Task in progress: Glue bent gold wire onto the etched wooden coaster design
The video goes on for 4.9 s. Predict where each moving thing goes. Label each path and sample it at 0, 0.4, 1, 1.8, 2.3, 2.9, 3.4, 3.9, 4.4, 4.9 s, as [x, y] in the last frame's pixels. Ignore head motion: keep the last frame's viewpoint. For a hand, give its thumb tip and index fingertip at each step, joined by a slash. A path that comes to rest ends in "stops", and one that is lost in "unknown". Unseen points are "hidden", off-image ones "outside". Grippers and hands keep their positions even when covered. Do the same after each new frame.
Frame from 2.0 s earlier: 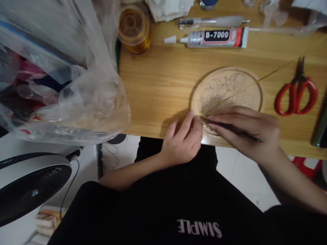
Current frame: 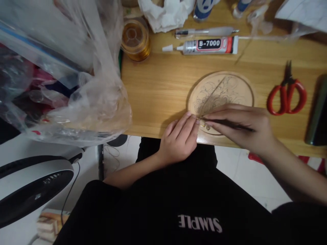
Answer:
black tweezers: [227, 124] [230, 124] [243, 120] [225, 122] [226, 121] [225, 122] [243, 134] [225, 134] [219, 135] [218, 134]
long gold wire strand: [223, 80] [209, 70] [233, 74] [237, 75] [241, 76] [237, 72] [247, 68] [248, 72] [246, 75] [194, 74]
right hand: [207, 127]/[203, 121] [208, 125]/[206, 121] [216, 114]/[212, 107] [201, 115]/[199, 118] [201, 116]/[201, 119] [201, 116]/[204, 123] [216, 129]/[222, 112] [204, 129]/[203, 121] [203, 129]/[198, 122] [203, 130]/[196, 125]

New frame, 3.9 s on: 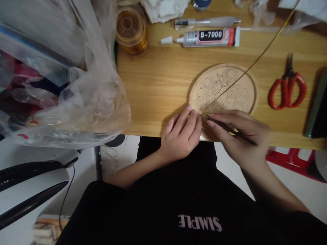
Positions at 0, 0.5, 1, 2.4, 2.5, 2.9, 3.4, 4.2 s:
black tweezers: [231, 131] [224, 132] [223, 131] [233, 123] [233, 123] [233, 122] [234, 121] [229, 120]
long gold wire strand: [253, 64] [251, 67] [195, 68] [161, 80] [161, 80] [149, 96] [145, 107] [146, 112]
right hand: [208, 125]/[207, 118] [206, 126]/[202, 119] [207, 127]/[200, 122] [209, 125]/[206, 118] [209, 124]/[206, 118] [213, 123]/[208, 118] [214, 124]/[203, 119] [208, 123]/[201, 113]

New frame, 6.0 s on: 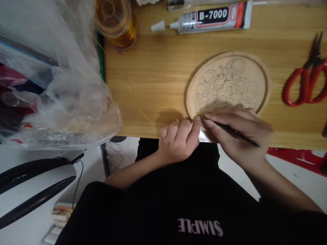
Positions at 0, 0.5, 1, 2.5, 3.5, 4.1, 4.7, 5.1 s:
black tweezers: [231, 131] [231, 130] [235, 125] [233, 129] [234, 130] [233, 129] [231, 128] [229, 128]
long gold wire strand: [143, 114] [141, 115] [141, 116] [141, 118] [137, 122] [137, 123] [139, 122] [139, 119]
left hand: [196, 128]/[198, 118] [199, 130]/[199, 118] [199, 133]/[199, 119] [194, 137]/[200, 126] stops

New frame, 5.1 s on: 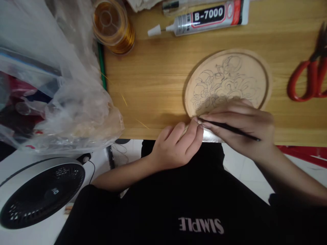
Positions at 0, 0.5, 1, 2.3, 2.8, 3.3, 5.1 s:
black tweezers: [230, 128] [235, 127] [277, 121] [279, 85] stops
red-handled scissors: [314, 69] [314, 69] [314, 69] [324, 82] [307, 102] [281, 132] hidden
long gold wire strand: [140, 122] [141, 123] [134, 122] [133, 123] [133, 121] stops
left hand: [195, 136]/[200, 128] [194, 136]/[200, 127] [190, 130]/[196, 121] [184, 128]/[193, 124] [185, 125]/[190, 124] [188, 124]/[187, 125] [184, 130]/[188, 132]
right hand: [205, 127]/[201, 123] [209, 126]/[206, 118] [249, 109]/[257, 100] [323, 88]/outside unknown

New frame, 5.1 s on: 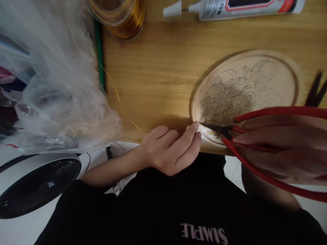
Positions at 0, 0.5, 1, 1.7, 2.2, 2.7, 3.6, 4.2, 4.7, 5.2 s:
round etched wooden coaster: [246, 97] [246, 97] [246, 97] [246, 97] [246, 97] [246, 97] [234, 112] [238, 117] stops
black tweezers: [314, 99] [314, 99] [314, 99] [314, 99] [314, 99] [314, 99] [314, 99] [320, 108] hidden hidden
long gold wire strand: [134, 124] [133, 122] [126, 122] hidden hidden hidden hidden hidden hidden hidden
left hand: [193, 141]/[198, 144] [198, 139]/[197, 144] [186, 140]/[206, 140] unknown

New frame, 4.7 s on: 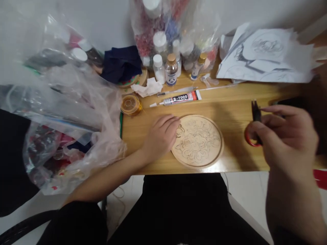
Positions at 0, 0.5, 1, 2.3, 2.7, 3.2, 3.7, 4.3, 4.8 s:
black tweezers: [257, 121] [215, 117] [212, 125] [204, 127] [204, 128] [204, 128] [204, 126] [204, 126] [202, 128]
right hand: [254, 121]/[265, 109] [214, 111]/[212, 124] [198, 132]/[196, 124] [195, 133]/[190, 125] [195, 135]/[191, 125] [196, 136]/[190, 127] [196, 134]/[190, 125] [195, 134]/[191, 123] [194, 134]/[188, 127]

